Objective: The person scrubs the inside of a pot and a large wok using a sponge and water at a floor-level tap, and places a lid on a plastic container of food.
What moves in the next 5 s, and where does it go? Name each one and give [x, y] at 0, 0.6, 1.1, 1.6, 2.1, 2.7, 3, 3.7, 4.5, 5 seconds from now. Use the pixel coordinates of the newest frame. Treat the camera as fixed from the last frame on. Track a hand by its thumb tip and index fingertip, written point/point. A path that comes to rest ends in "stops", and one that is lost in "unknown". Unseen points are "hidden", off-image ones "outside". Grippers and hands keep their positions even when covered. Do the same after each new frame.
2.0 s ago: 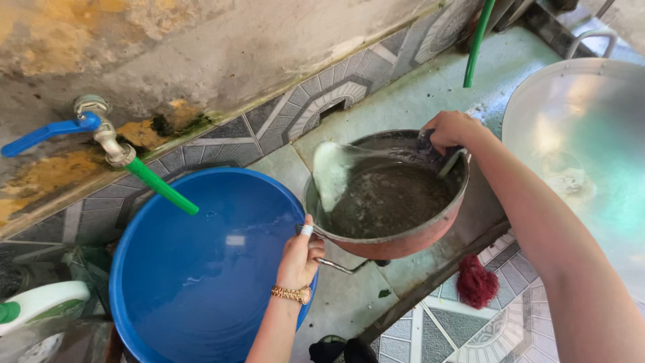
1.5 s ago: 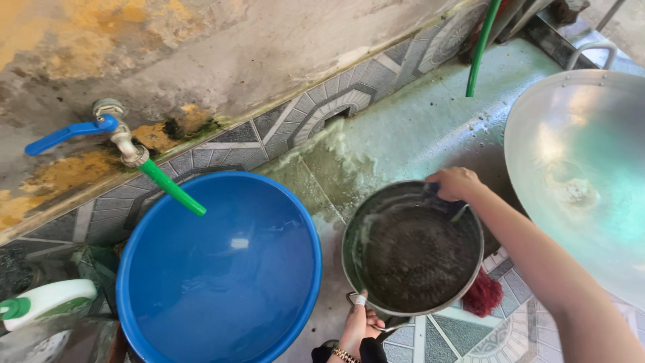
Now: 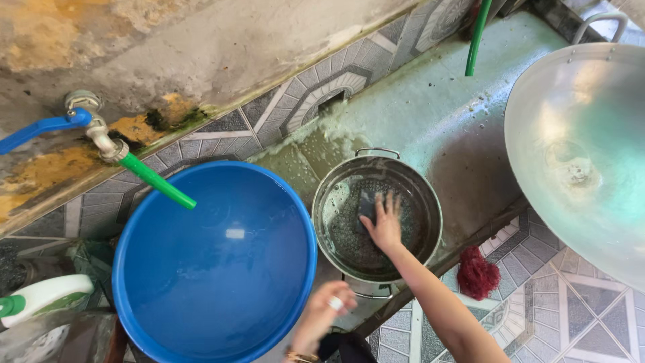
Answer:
copper-colored metal pot: [377, 219] [377, 219] [377, 219] [379, 218] [378, 224] [376, 224] [377, 226] [383, 224] [390, 196] [415, 203]
green and dark blue sponge: [370, 207] [357, 217] [356, 215] [379, 204] [387, 213] [351, 219] [406, 177] [385, 282] hidden hidden
left hand: [338, 293]/[342, 288] [323, 234]/[333, 225] [260, 240]/[272, 233] [358, 269]/[348, 268] [362, 285]/[349, 277] [363, 286]/[350, 279] [366, 288]/[350, 282] [364, 288]/[343, 254] [325, 292]/[316, 277] [326, 291]/[321, 278]
right hand: [362, 221]/[375, 195] [353, 232]/[352, 209] [350, 234]/[355, 209] [383, 225]/[373, 203] [381, 228]/[377, 206] [359, 232]/[347, 213] [401, 204]/[398, 196] [390, 301]/[376, 278] [398, 240]/[400, 221] [481, 233]/[480, 218]

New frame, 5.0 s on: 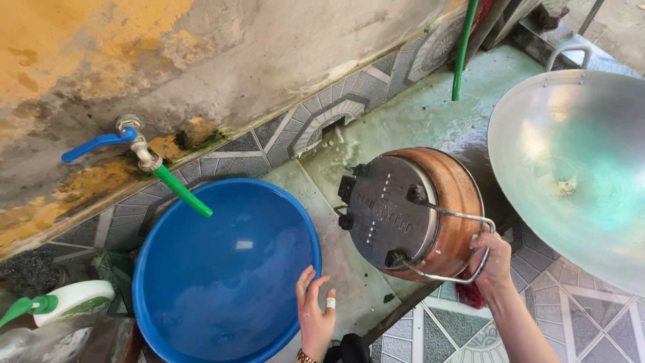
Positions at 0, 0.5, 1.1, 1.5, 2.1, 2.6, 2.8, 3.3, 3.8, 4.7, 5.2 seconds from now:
copper-colored metal pot: [415, 214] [402, 210] [372, 219] [372, 219] [372, 219] [376, 219] [379, 222] [378, 225] [379, 229] stops
green and dark blue sponge: hidden hidden [347, 250] [355, 227] [363, 217] [361, 217] [392, 213] [374, 215] [369, 231] [347, 230] [352, 213]
left hand: [331, 291]/[326, 278] [323, 296]/[317, 285] [213, 288]/[211, 285] [314, 227]/[322, 218] [332, 236]/[332, 222] [347, 253]/[321, 228] [345, 257]/[319, 230] [344, 260]/[318, 234] [344, 264]/[318, 237] stops
right hand: [476, 241]/[475, 226] [385, 254]/[397, 245] [343, 255]/[350, 253] [365, 218]/[356, 221] [372, 215]/[369, 206] [363, 232]/[359, 211] [380, 226]/[381, 206] [366, 230]/[364, 210] [370, 231]/[370, 213] [355, 230]/[350, 213] [351, 228]/[344, 210]

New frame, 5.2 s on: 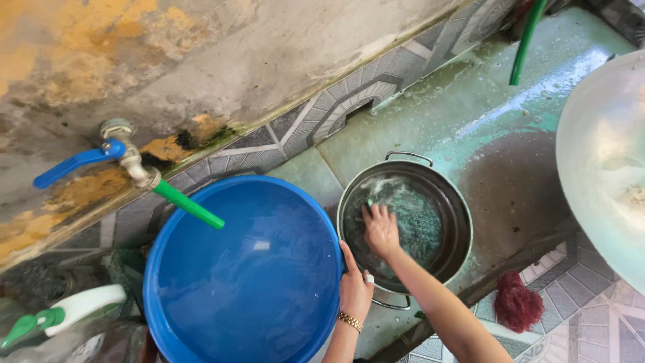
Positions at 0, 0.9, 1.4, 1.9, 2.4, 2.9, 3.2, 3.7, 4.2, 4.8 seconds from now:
copper-colored metal pot: [404, 227] [401, 228] [399, 226] [390, 220] [379, 203] [387, 214] [369, 200] [408, 228] [414, 224] [414, 228]
green and dark blue sponge: [371, 212] [363, 193] [337, 214] [328, 240] [348, 250] [352, 236] [347, 249] [423, 304] [343, 205] [484, 204]
left hand: [365, 273]/[336, 244] [366, 275]/[333, 247] [365, 275]/[335, 253] [359, 272]/[332, 255] [331, 271]/[311, 241] [332, 245]/[313, 220] [321, 248]/[304, 218] [364, 280]/[335, 250] [369, 273]/[349, 249] [368, 267]/[345, 242]
right hand: [369, 228]/[362, 208] [364, 198]/[366, 189] [346, 226]/[333, 214] [343, 248]/[329, 234] [350, 255]/[341, 244] [351, 245]/[346, 230] [349, 263]/[344, 245] [418, 309]/[405, 299] [346, 215]/[345, 205] [475, 204]/[484, 202]

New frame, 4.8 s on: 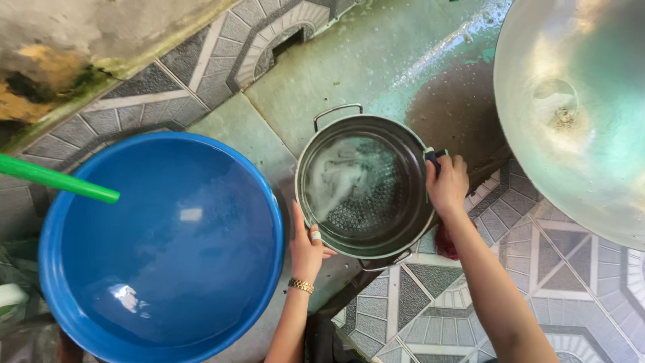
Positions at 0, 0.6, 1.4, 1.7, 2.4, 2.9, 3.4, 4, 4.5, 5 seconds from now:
copper-colored metal pot: [366, 187] [375, 185] [374, 184] [376, 180] [394, 178] [387, 177] [350, 178] [354, 171] stops
green and dark blue sponge: [435, 160] [313, 195] [360, 248] [373, 237] [455, 226] [386, 184] [358, 229] [348, 190] [356, 162] [382, 203]
left hand: [317, 228]/[294, 204] [323, 229]/[299, 200] [322, 229]/[303, 206] [320, 237]/[304, 214] [298, 256]/[295, 236] [267, 267]/[265, 249] [195, 278]/[188, 268] [273, 211]/[273, 196] [312, 202]/[326, 205] [320, 222]/[290, 198]
right hand: [426, 160]/[436, 158] [310, 187]/[313, 180] [343, 270]/[347, 243] [344, 247]/[341, 229] [471, 181]/[450, 175] [367, 188]/[385, 190] [329, 247]/[329, 235] [350, 170]/[339, 169] [346, 163]/[346, 154] [364, 192]/[372, 190]

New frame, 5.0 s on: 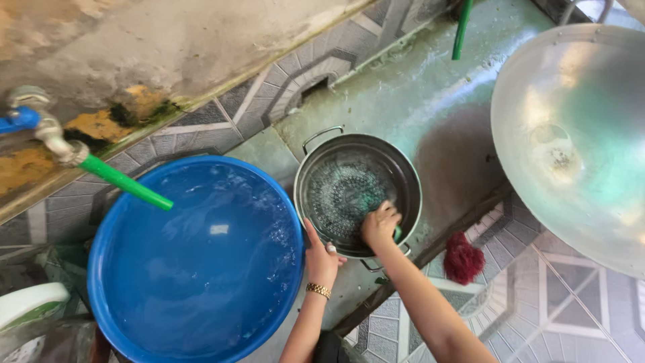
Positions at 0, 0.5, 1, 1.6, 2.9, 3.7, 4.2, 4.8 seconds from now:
copper-colored metal pot: [358, 196] [379, 201] [390, 204] [390, 213] [390, 214] [379, 214] stops
green and dark blue sponge: [390, 229] [412, 204] [369, 197] [353, 212] [381, 173] [348, 181] [337, 212] [327, 218]
left hand: [331, 245]/[303, 223] [364, 254]/[362, 236] [350, 254]/[350, 250] [364, 269]/[359, 263] [347, 260]/[343, 254] [368, 278]/[359, 277] [373, 285]/[359, 284] [374, 281]/[360, 280]
right hand: [372, 219]/[380, 216] [398, 198]/[404, 183] [372, 204]/[365, 194] [365, 214]/[360, 201] [376, 189]/[376, 177] [346, 201]/[344, 189] [343, 221]/[340, 213] [339, 226]/[337, 220]

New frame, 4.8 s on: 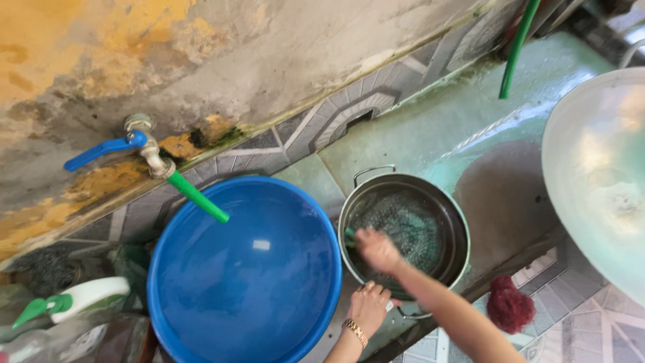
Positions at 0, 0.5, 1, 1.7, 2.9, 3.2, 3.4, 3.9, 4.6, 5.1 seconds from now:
copper-colored metal pot: [403, 238] [407, 240] [399, 239] [420, 216] [390, 190] [387, 192] [381, 198] [370, 201] [382, 198] [382, 198]
green and dark blue sponge: [354, 238] [386, 207] [394, 284] hidden hidden [384, 225] [412, 233] [410, 230] [378, 208] [363, 219]
left hand: [399, 305]/[385, 303] [402, 305]/[388, 303] [377, 301]/[379, 297] [326, 304]/[327, 296] [293, 230]/[291, 222] [210, 295]/[208, 293] [301, 239]/[316, 234] [256, 266]/[262, 264] [267, 234]/[285, 234] [358, 250]/[351, 247]
right hand: [365, 247]/[364, 240] [381, 228]/[381, 222] [406, 289]/[393, 288] [426, 225]/[430, 226] [364, 228]/[376, 223] [374, 242]/[378, 235] [392, 255]/[392, 251] [394, 255]/[391, 254] [380, 204]/[383, 192] [363, 235]/[349, 211]

